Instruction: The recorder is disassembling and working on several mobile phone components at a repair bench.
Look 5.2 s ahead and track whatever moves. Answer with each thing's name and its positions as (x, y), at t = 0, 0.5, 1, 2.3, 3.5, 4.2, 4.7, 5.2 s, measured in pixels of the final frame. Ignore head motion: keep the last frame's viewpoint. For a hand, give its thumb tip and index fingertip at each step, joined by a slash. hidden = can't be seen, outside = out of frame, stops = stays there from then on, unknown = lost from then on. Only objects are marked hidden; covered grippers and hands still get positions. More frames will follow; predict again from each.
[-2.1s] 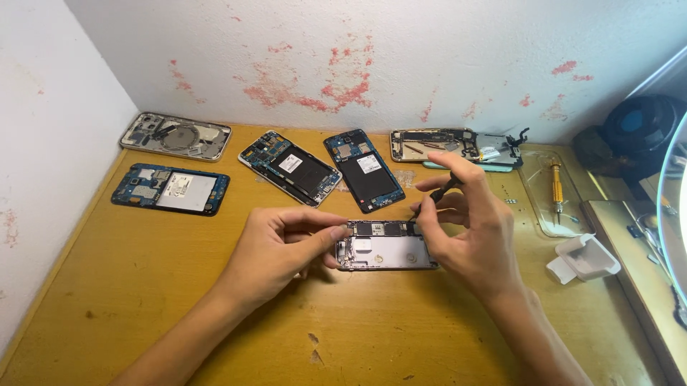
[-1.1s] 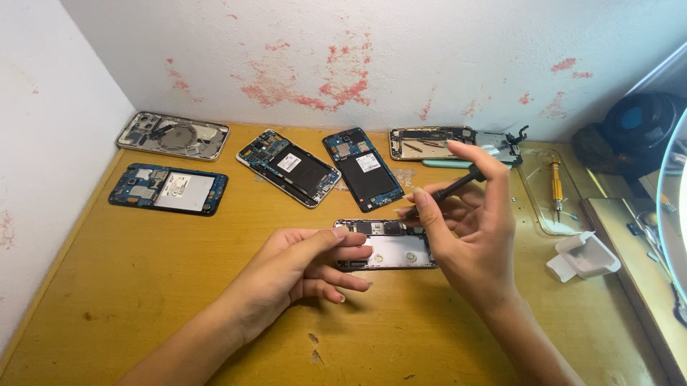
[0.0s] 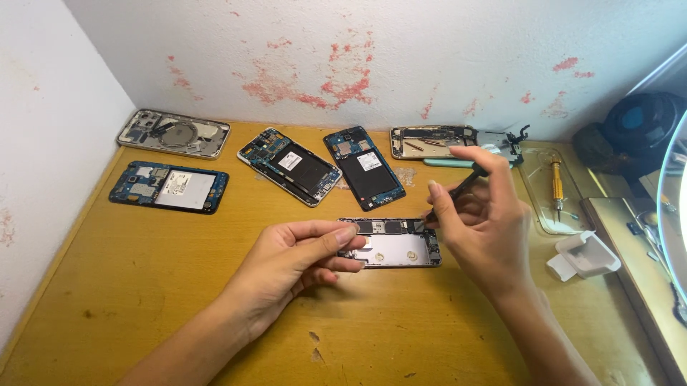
black precision screwdriver: (453, 194) (447, 200) (443, 205) (452, 209) (455, 205) (457, 204) (449, 210) (455, 206)
left hand: (340, 232)/(355, 233) (332, 222)/(356, 229) (329, 221)/(354, 228) (328, 223)/(353, 226) (330, 224)/(353, 226) stops
right hand: (435, 187)/(456, 147) (425, 191)/(443, 161) (446, 189)/(437, 153) (432, 205)/(428, 166) (434, 209)/(442, 157) (436, 205)/(446, 161) (430, 215)/(431, 169) (435, 206)/(441, 166)

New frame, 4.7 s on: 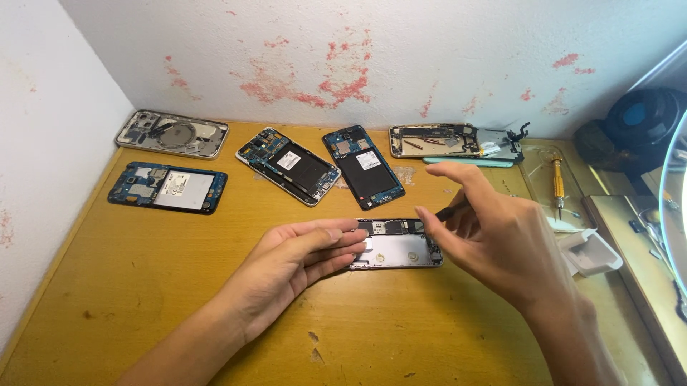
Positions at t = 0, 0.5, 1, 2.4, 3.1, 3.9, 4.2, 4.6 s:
black precision screwdriver: (451, 210) (457, 206) (457, 204) (452, 186) (452, 188) (452, 189) (449, 196) (442, 204)
right hand: (432, 215)/(433, 168) (437, 205)/(443, 166) (438, 203)/(447, 165) (434, 191)/(466, 140) (433, 191)/(461, 144) (435, 191)/(465, 144) (432, 204)/(449, 152) (422, 217)/(429, 160)

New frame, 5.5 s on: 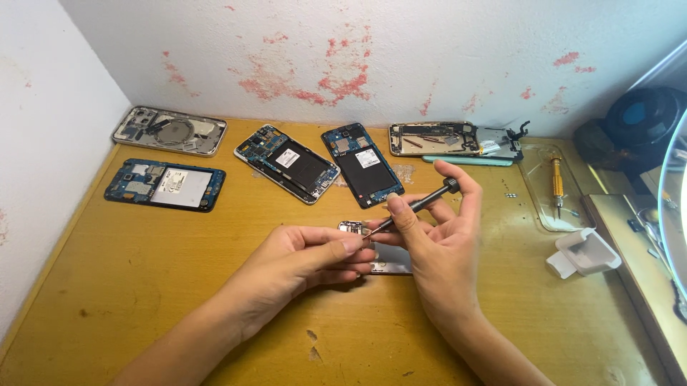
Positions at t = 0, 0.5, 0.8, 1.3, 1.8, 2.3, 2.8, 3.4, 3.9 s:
black precision screwdriver: (413, 208) (480, 180) (468, 192) (466, 195) (469, 215) (463, 216) (464, 217) (476, 210) (525, 182)
left hand: (348, 238)/(365, 248) (350, 243)/(361, 239) (344, 235)/(355, 230) (341, 232)/(354, 230) (340, 233)/(354, 231) (342, 234)/(355, 231) (343, 237)/(355, 228) (344, 232)/(355, 229) (386, 245)/(392, 242)
right hand: (397, 204)/(438, 162) (460, 170)/(507, 123) (444, 185)/(468, 152) (441, 185)/(466, 159) (453, 181)/(470, 196) (444, 198)/(429, 169) (469, 196)/(451, 171) (453, 210)/(457, 159) (513, 165)/(538, 128)

